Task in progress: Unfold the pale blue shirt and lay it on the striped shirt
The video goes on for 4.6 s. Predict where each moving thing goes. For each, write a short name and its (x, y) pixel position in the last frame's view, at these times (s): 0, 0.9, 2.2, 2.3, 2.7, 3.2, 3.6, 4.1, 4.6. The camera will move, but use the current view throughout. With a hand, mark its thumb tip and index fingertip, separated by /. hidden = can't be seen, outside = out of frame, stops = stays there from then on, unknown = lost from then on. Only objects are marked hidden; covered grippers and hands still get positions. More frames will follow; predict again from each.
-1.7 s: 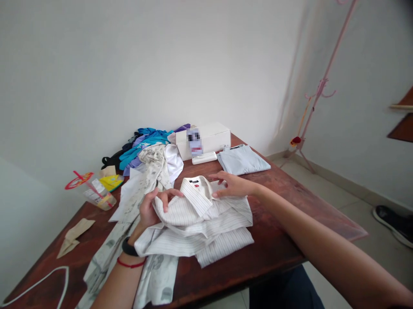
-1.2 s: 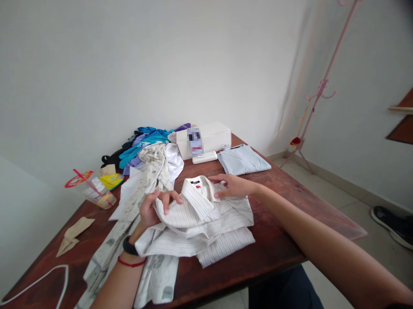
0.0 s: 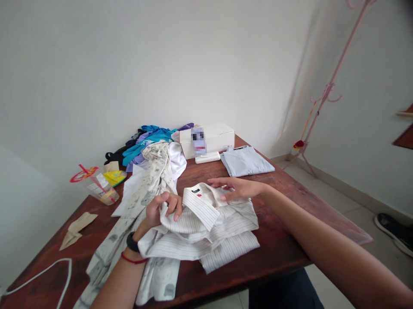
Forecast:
white striped shirt: (205, 227) (206, 226) (207, 229) (209, 229) (206, 230) (206, 230) (206, 230) (206, 229) (210, 216)
left hand: (170, 195)/(164, 218) (168, 191)/(166, 215) (171, 192)/(179, 194) unknown
right hand: (221, 200)/(207, 181) (217, 196)/(219, 191) (213, 202)/(216, 198) (213, 202)/(216, 198) (213, 202)/(215, 198) (212, 202)/(215, 199) (213, 202)/(214, 199) (213, 194)/(216, 191) (237, 159)/(242, 160)

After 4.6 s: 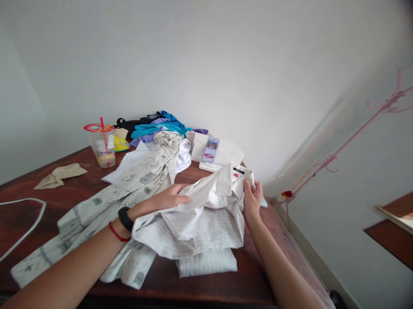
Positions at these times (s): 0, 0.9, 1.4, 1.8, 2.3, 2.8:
white striped shirt: (201, 221) (201, 222) (201, 222) (201, 222) (200, 223) (197, 232)
left hand: (192, 200)/(197, 191) (189, 202)/(199, 196) (189, 203)/(200, 197) (192, 199)/(197, 188) (191, 196)/(197, 178) (198, 208)/(204, 185)
right hand: (246, 180)/(248, 183) (244, 181)/(245, 184) (242, 181)/(243, 183) (241, 181)/(242, 183) (237, 182)/(238, 182) (219, 203)/(212, 192)

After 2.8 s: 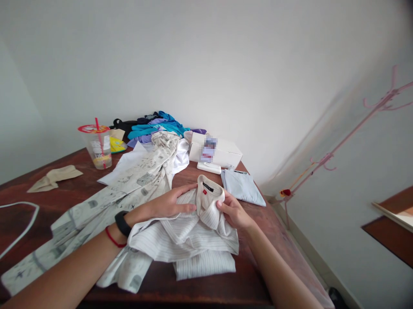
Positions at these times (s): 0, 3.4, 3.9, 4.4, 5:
white striped shirt: (195, 233) (179, 244) (123, 191) (136, 180) (157, 189)
right hand: (217, 203)/(210, 192) (231, 143)/(235, 149) (183, 105)/(185, 108) (199, 189)/(196, 186) (208, 202)/(205, 202)

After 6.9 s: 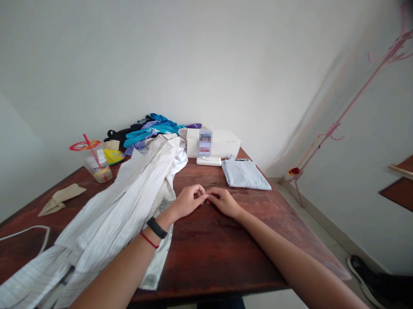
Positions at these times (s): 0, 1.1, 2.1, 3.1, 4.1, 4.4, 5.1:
pale blue shirt: (245, 174) (248, 175) (223, 189) (220, 200) (210, 199) (214, 199) (220, 238)
left hand: (208, 196)/(205, 198) (213, 202)/(203, 203) (203, 187)/(205, 188) (202, 192)/(193, 175) (197, 182)/(197, 180) (190, 181)/(203, 182) (205, 193)/(204, 188)
right hand: (205, 196)/(203, 199) (225, 186)/(226, 178) (210, 211)/(211, 213) (222, 186)/(222, 183) (219, 186)/(218, 178) unknown

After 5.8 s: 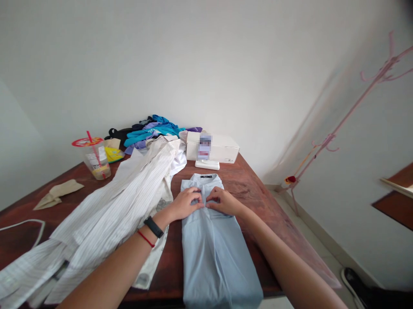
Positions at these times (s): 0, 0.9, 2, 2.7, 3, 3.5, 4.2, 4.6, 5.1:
pale blue shirt: (216, 245) (217, 245) (203, 242) (203, 240) (203, 241) (206, 240) (203, 241) (205, 241) (214, 237)
left hand: (204, 205)/(202, 205) (206, 195)/(199, 202) unknown
right hand: (207, 205)/(205, 202) (203, 200)/(198, 201) (197, 223)/(195, 197) (226, 179)/(225, 180) (226, 178)/(226, 181) (216, 188)/(210, 176) (208, 203)/(208, 202) (220, 184)/(221, 187) (243, 174)/(243, 177)

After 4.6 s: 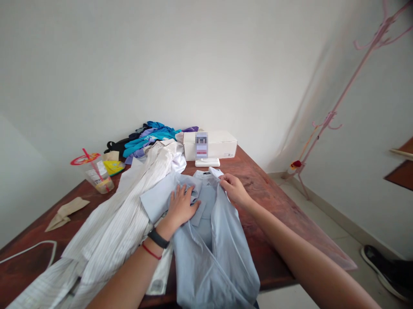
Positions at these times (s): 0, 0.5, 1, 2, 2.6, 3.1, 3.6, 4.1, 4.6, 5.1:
pale blue shirt: (212, 240) (220, 236) (217, 235) (219, 232) (220, 231) (222, 242) (225, 251) (217, 274) (216, 263) (207, 276)
left hand: (198, 201)/(193, 188) (186, 194)/(188, 185) (184, 191)/(187, 183) (197, 200)/(195, 191) (201, 210)/(194, 193) (226, 238)/(226, 217) (220, 274)/(225, 281) (149, 290)/(159, 282) (152, 233)/(151, 217) (146, 234)/(141, 211)
right hand: (220, 182)/(222, 184) (242, 168)/(243, 171) (203, 218)/(200, 197) (270, 155)/(271, 161) (279, 156)/(280, 161) (257, 221)/(254, 208) (245, 232)/(245, 236) (291, 207)/(291, 207) (285, 176)/(284, 175) (216, 231)/(214, 232)

